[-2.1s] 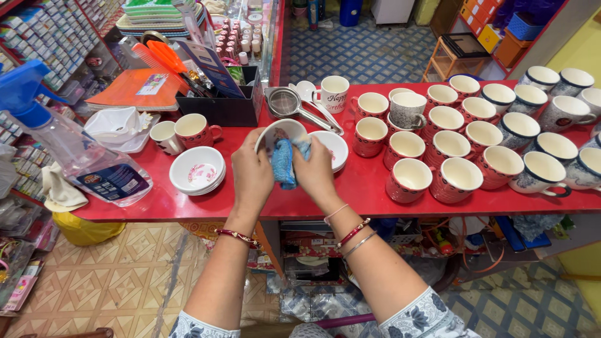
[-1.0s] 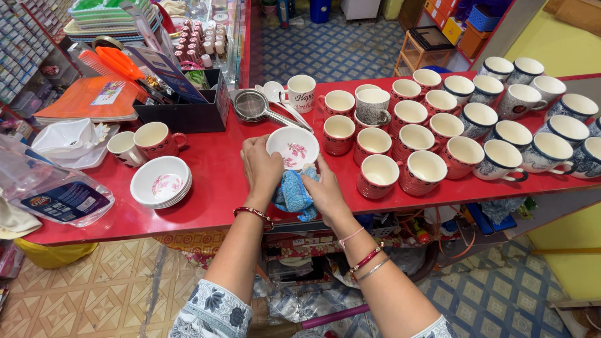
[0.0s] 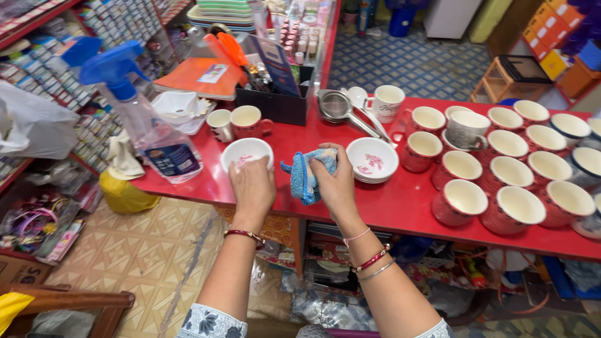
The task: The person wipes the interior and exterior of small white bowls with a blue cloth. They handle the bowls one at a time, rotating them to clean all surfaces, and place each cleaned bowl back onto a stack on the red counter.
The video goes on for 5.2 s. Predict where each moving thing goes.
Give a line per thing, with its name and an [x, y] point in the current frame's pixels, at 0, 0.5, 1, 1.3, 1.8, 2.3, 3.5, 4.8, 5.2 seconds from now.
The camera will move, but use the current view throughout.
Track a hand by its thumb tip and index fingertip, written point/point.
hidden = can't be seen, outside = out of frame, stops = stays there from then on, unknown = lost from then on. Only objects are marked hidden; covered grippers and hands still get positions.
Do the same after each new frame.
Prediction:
blue cloth: [306, 175] [301, 174] [307, 144] [315, 136] [321, 133] [323, 139] [339, 144] [320, 148] [330, 146]
small white bowl with pink flowers: [247, 156] [246, 152] [295, 150] [296, 146] [303, 143] [310, 150] [318, 155] [314, 135] [314, 142]
left hand: [272, 168]/[268, 157] [261, 154]/[261, 157] [301, 138]/[304, 130] [299, 137]/[306, 130] [309, 134]/[314, 134] [315, 133]/[325, 137] [319, 143]/[332, 145] [300, 131]/[319, 131] [293, 128]/[327, 132]
right hand: [313, 160]/[319, 148] [308, 159]/[315, 149] [306, 137]/[309, 118] [321, 114]/[321, 104] [320, 108]/[321, 112] [321, 119]/[324, 127] [333, 117]/[328, 122] [325, 126]/[332, 110] [332, 128]/[335, 118]

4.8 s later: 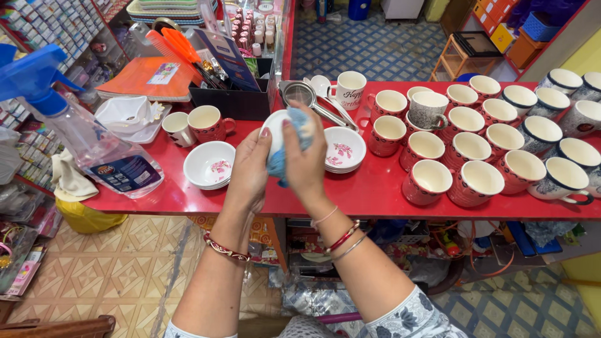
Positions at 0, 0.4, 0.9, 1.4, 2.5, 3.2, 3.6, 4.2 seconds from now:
blue cloth: [285, 146] [294, 143] [286, 145] [285, 161] [293, 154] [278, 160] [287, 156] [274, 160]
small white bowl with pink flowers: [280, 132] [279, 140] [277, 139] [274, 153] [279, 157] [282, 181] [278, 173] [282, 181]
left hand: [263, 130]/[283, 128] [255, 128]/[291, 128] [272, 140]/[286, 134] [261, 140]/[272, 132] [267, 155]/[273, 141] [268, 166]/[274, 154] [265, 164]/[272, 151] [263, 164]/[271, 152]
right hand: [287, 123]/[293, 105] [293, 124]/[296, 114] [284, 147]/[298, 131] [291, 167]/[286, 155] [296, 149]/[300, 126] [289, 158]/[280, 145] [289, 155]/[288, 140] [283, 157]/[275, 147]

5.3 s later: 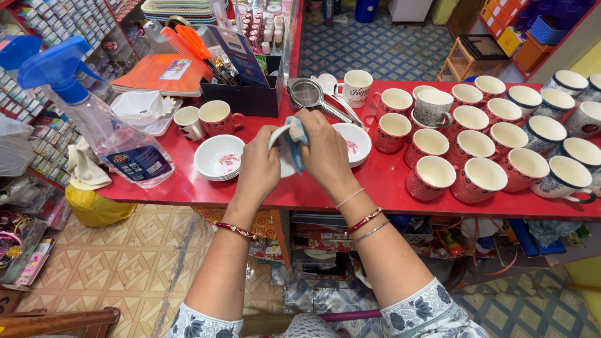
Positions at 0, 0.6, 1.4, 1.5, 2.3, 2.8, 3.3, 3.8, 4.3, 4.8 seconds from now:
blue cloth: [296, 139] [280, 145] [318, 169] [331, 170] [353, 176] [351, 165] [302, 151] [284, 151] [278, 136] [300, 140]
small white bowl with pink flowers: [284, 151] [288, 166] [301, 126] [315, 125] [355, 135] [346, 143] stops
small white bowl with pink flowers: [220, 156] [220, 156] [220, 156] [220, 156] [220, 156] [220, 156] [220, 156] [217, 149] [272, 145] [283, 145]
left hand: [273, 148]/[278, 136] [272, 149]/[277, 138] [282, 132]/[269, 120] [295, 131]/[284, 122] [332, 142]/[322, 127] [322, 137]/[313, 123] [256, 168]/[250, 157] [226, 152]/[224, 137] [271, 145]/[275, 136] [287, 143]/[289, 143]
right hand: [301, 139]/[295, 121] [289, 144]/[281, 132] [320, 155]/[323, 145] [333, 158]/[338, 142] [356, 165]/[362, 142] [355, 153]/[368, 130] [304, 141]/[311, 127] [285, 145]/[292, 135] [268, 148]/[274, 128] [290, 133]/[295, 131]

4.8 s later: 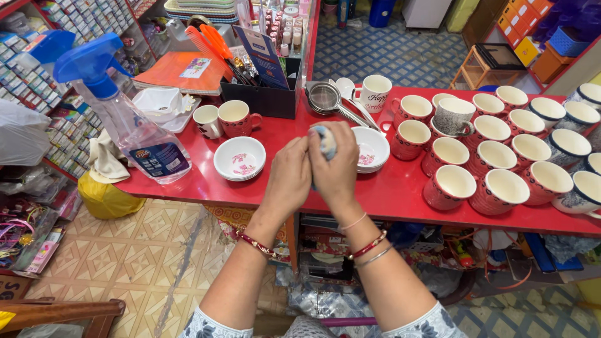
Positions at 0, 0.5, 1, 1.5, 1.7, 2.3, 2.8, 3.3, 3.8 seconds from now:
blue cloth: [324, 144] [324, 153] [338, 148] [323, 154] [315, 159] [319, 158] [315, 162] [323, 160] [291, 178]
small white bowl with pink flowers: [302, 148] [314, 148] [318, 150] [313, 155] [307, 157] [313, 152] [309, 154] [301, 152] [297, 152]
left hand: [312, 146]/[313, 147] [304, 137]/[310, 150] [298, 135]/[307, 147] [302, 139]/[305, 151] [299, 138]/[309, 150] [306, 141]/[310, 149] [301, 139]/[311, 148] [291, 153]/[302, 138] [281, 147]/[291, 134]
right hand: [315, 137]/[319, 134] [326, 122]/[325, 128] [339, 113]/[334, 117] [318, 119]/[319, 130] [314, 129]/[318, 137] [320, 124]/[321, 135] [315, 129]/[317, 135] [337, 128]/[335, 126] [294, 184]/[286, 164]

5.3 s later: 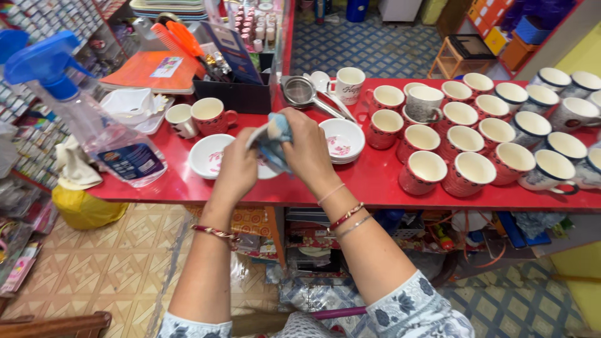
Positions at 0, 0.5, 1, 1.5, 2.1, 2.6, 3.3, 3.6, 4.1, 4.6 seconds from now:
blue cloth: [274, 141] [280, 138] [279, 141] [281, 139] [299, 145] [333, 162] [357, 165] [356, 160] [271, 157] [261, 163]
small white bowl with pink flowers: [261, 150] [265, 143] [287, 164] [283, 159] [293, 132] [322, 124] [348, 130] [345, 136] stops
left hand: [254, 145]/[261, 134] [256, 142]/[263, 130] [269, 147]/[278, 135] [269, 143]/[275, 133] [274, 131]/[280, 115] [302, 134]/[294, 118] [325, 137]/[318, 125] [318, 130]/[309, 120] [232, 167]/[230, 161] [227, 157]/[227, 163]
right hand: [282, 137]/[276, 121] [284, 134]/[280, 118] [293, 133]/[287, 125] [292, 136]/[287, 123] [304, 136]/[309, 126] [340, 154]/[349, 128] [366, 160]/[373, 135] [365, 153]/[380, 125] [275, 152]/[291, 122] [265, 159]/[283, 132]

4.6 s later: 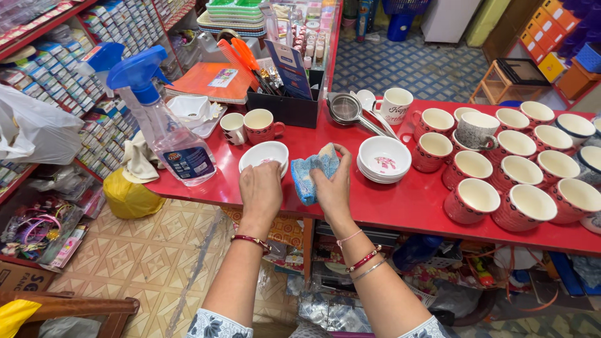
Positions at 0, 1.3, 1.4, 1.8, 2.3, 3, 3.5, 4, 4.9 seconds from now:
blue cloth: [310, 174] [370, 151] [342, 160] [356, 158] [349, 161] [355, 157] [361, 166] [347, 142] [340, 141]
small white bowl with pink flowers: [263, 158] [353, 159] [332, 162] [340, 164] [338, 174] [340, 172] [344, 131] [337, 127] [323, 148]
left hand: [278, 165]/[277, 170] [348, 152]/[353, 151] [344, 153]/[349, 152] [346, 153]/[350, 161] [347, 154]/[356, 164] [346, 155]/[358, 160] [324, 125]/[342, 117] [334, 126]/[350, 123] [325, 136]/[337, 128]
right hand: [315, 169]/[333, 145] [374, 128]/[361, 126] [356, 146]/[348, 139] [366, 137]/[354, 135] [360, 145]/[349, 142] [360, 134]/[349, 135] [353, 153]/[371, 131] [345, 141]/[350, 113] [345, 130]/[361, 122]

